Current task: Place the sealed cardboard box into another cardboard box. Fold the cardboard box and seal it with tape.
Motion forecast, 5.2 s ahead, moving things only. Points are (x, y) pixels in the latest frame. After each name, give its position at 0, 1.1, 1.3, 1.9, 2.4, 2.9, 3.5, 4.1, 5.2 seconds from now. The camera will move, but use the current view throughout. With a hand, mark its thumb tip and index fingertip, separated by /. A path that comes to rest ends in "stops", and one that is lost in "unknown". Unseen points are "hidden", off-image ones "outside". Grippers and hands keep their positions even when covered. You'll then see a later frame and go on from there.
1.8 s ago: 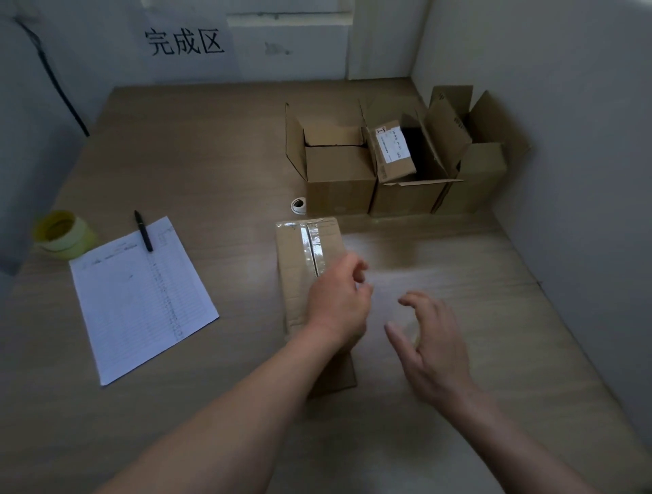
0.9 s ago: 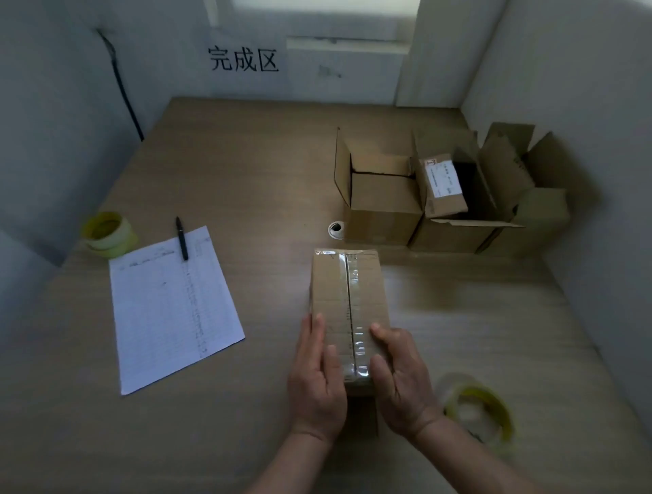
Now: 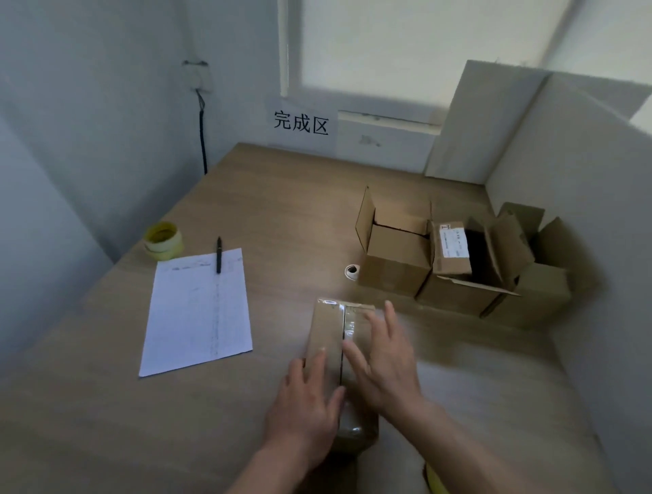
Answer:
tall narrow cardboard box: (342, 375) (338, 373) (356, 347) (347, 333) (313, 289) (309, 259) (323, 231) (329, 219) (276, 308)
left hand: (345, 384)/(324, 345) (331, 363)/(308, 348) (318, 334)/(330, 345) (339, 324)/(319, 318) (280, 292)/(291, 298) (276, 251)/(282, 260) (288, 221)/(300, 220) (293, 207)/(290, 205) unknown
right hand: (347, 341)/(362, 313) (370, 378)/(370, 358) (424, 328)/(378, 344) (373, 316)/(374, 313) (308, 289)/(346, 269) (305, 271)/(335, 254) (345, 232)/(339, 248) (357, 236)/(355, 241) outside

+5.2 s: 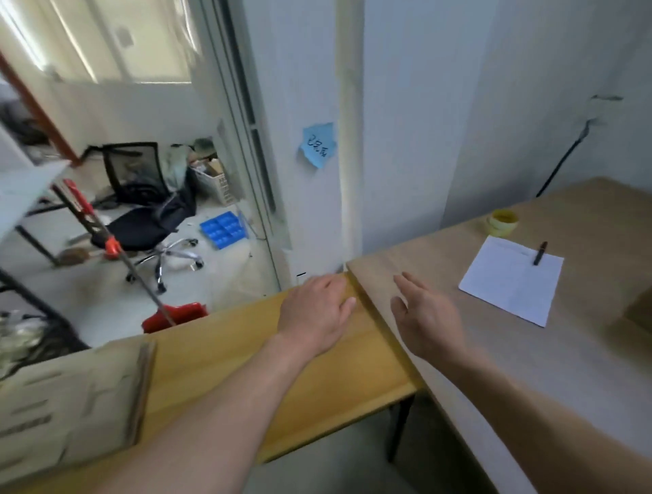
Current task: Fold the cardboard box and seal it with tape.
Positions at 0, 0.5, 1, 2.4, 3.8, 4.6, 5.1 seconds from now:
small printed cardboard box: (71, 407) (71, 407) (71, 407) (107, 342) (259, 334) (273, 341) (349, 337)
left hand: (351, 295)/(342, 286) (53, 404)/(55, 382) outside (45, 306)/(50, 296) (245, 337)/(263, 323) (259, 325)/(258, 277) (337, 302)/(344, 288)
right hand: (395, 296)/(398, 283) (112, 382)/(127, 342) (20, 417)/(35, 376) (121, 337)/(118, 348) (251, 350)/(268, 350) (287, 351)/(333, 331) (401, 342)/(404, 332)

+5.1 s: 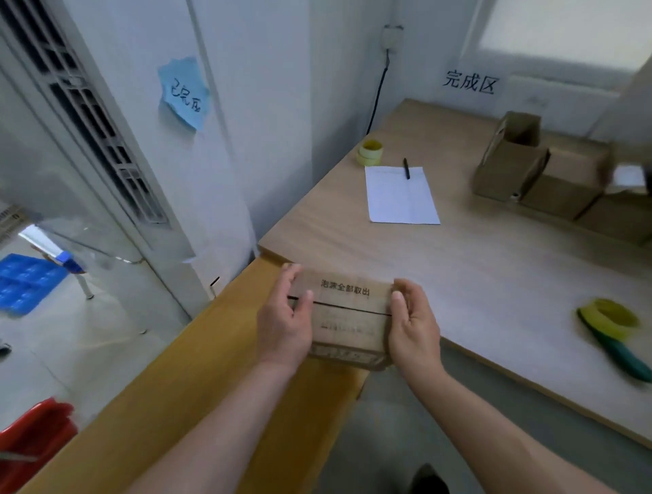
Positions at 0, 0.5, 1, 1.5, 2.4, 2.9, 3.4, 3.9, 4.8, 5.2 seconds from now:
small printed cardboard box: (343, 318) (507, 290) (501, 268) (498, 277) (501, 269) (508, 271) (503, 275) stops
yellow tape roll: (609, 319) (609, 319) (609, 319) (609, 319) (611, 306) (572, 222) (571, 227) (560, 225) (543, 231) (530, 227)
left hand: (309, 289)/(308, 270) (509, 243)/(500, 229) (499, 220)/(496, 207) (497, 221)/(492, 217) (567, 252)/(544, 242) (542, 241)/(535, 209) (566, 214)/(576, 210) (534, 203)/(535, 208) (501, 217)/(507, 218) (466, 227)/(472, 228)
right hand: (397, 291)/(391, 281) (593, 259)/(590, 253) (575, 237)/(575, 231) (563, 241)/(562, 237) (623, 312)/(616, 308) (585, 220)/(582, 228) (583, 223)/(578, 233) (562, 233)/(571, 231) (549, 237)/(558, 226) (547, 227)/(546, 227)

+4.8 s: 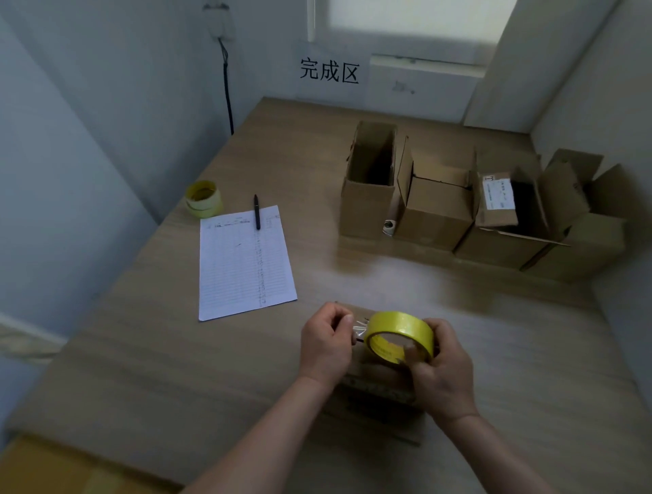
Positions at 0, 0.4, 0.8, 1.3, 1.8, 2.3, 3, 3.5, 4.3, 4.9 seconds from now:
small printed cardboard box: (379, 369) (379, 369) (379, 369) (384, 364) (390, 356) (388, 356) (392, 350) (392, 326) stops
yellow tape roll: (398, 338) (380, 336) (376, 334) (377, 333) (474, 356) (472, 387) (421, 404) (382, 417) (383, 431) (378, 431)
left hand: (346, 317)/(351, 325) (312, 326)/(316, 334) (319, 327)/(324, 333) (344, 316)/(349, 298) (342, 317)/(347, 300) (342, 318)/(345, 301) (402, 299)/(383, 271) (372, 329)/(355, 317) (386, 399)/(373, 384) (383, 392)/(379, 396)
right hand: (406, 347)/(415, 330) (400, 338)/(402, 328) (393, 337)/(401, 328) (389, 341)/(399, 334) (460, 328)/(468, 342) (452, 353)/(459, 345) (375, 387)/(415, 325) (387, 352)/(401, 313) (397, 349)/(399, 314) (499, 430)/(514, 400)

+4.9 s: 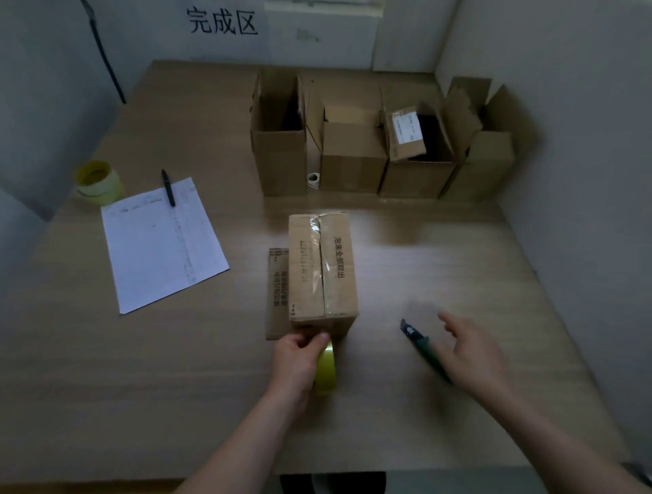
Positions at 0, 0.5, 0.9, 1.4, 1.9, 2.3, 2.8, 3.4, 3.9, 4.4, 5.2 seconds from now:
yellow tape roll: (324, 368) (322, 365) (327, 367) (323, 366) (326, 362) (312, 387) (320, 379) (382, 345) (386, 399) (332, 428) (345, 419)
green utility knife: (427, 349) (411, 335) (375, 339) (388, 339) hidden hidden hidden (453, 355) stops
left hand: (326, 333)/(323, 338) (323, 330)/(326, 329) (323, 327)/(325, 329) (322, 324)/(321, 334) (322, 322)/(324, 333) (315, 337)/(314, 343) (329, 339)/(335, 346) (363, 306)/(383, 290) (369, 337)/(390, 308) (313, 361)/(329, 338) (324, 364)/(322, 379)
right hand: (432, 337)/(441, 309) (418, 347)/(411, 329) (376, 345)/(370, 329) (390, 346)/(384, 332) (355, 312)/(362, 271) (319, 317)/(314, 290) (322, 314)/(314, 274) (360, 316)/(356, 282) (367, 336)/(364, 324) (322, 345)/(319, 363) (329, 373)/(321, 381)

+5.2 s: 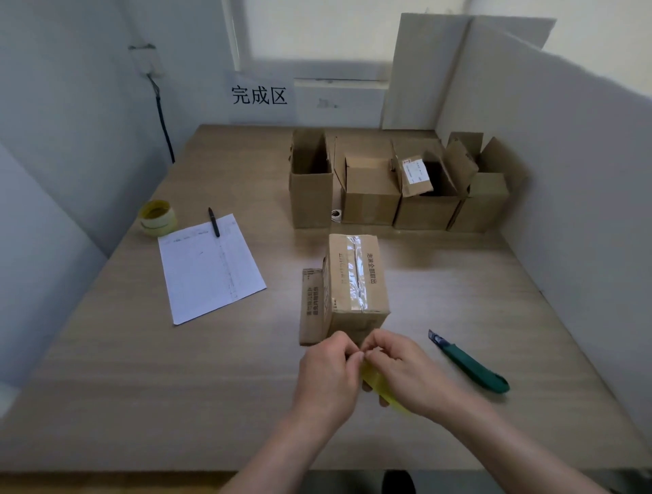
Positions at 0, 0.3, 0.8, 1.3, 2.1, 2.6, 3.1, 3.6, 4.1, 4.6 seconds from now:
small printed cardboard box: (354, 283) (354, 283) (354, 283) (354, 283) (366, 270) (337, 290) (329, 295) stops
yellow tape roll: (384, 385) (397, 342) (409, 311) (393, 312) (384, 306) (392, 289) (408, 290) (410, 284) (410, 277) (410, 276)
green utility knife: (470, 363) hidden hidden hidden hidden hidden hidden (456, 353) (430, 351) (416, 336)
left hand: (362, 349)/(361, 360) (337, 311)/(340, 323) (326, 297)/(326, 309) (321, 298)/(295, 290) (342, 276)/(339, 264) (377, 297)/(377, 264) (391, 303)/(402, 283) (397, 295)/(393, 288) (400, 293)/(396, 286) (402, 289)/(398, 284)
right hand: (367, 354)/(361, 361) (394, 337)/(387, 303) (389, 298)/(397, 289) (376, 307)/(373, 272) (375, 314)/(365, 278) (383, 301)/(392, 286) (400, 294)/(415, 290) (452, 348)/(470, 329) (435, 354)/(430, 338) (420, 339)/(415, 322)

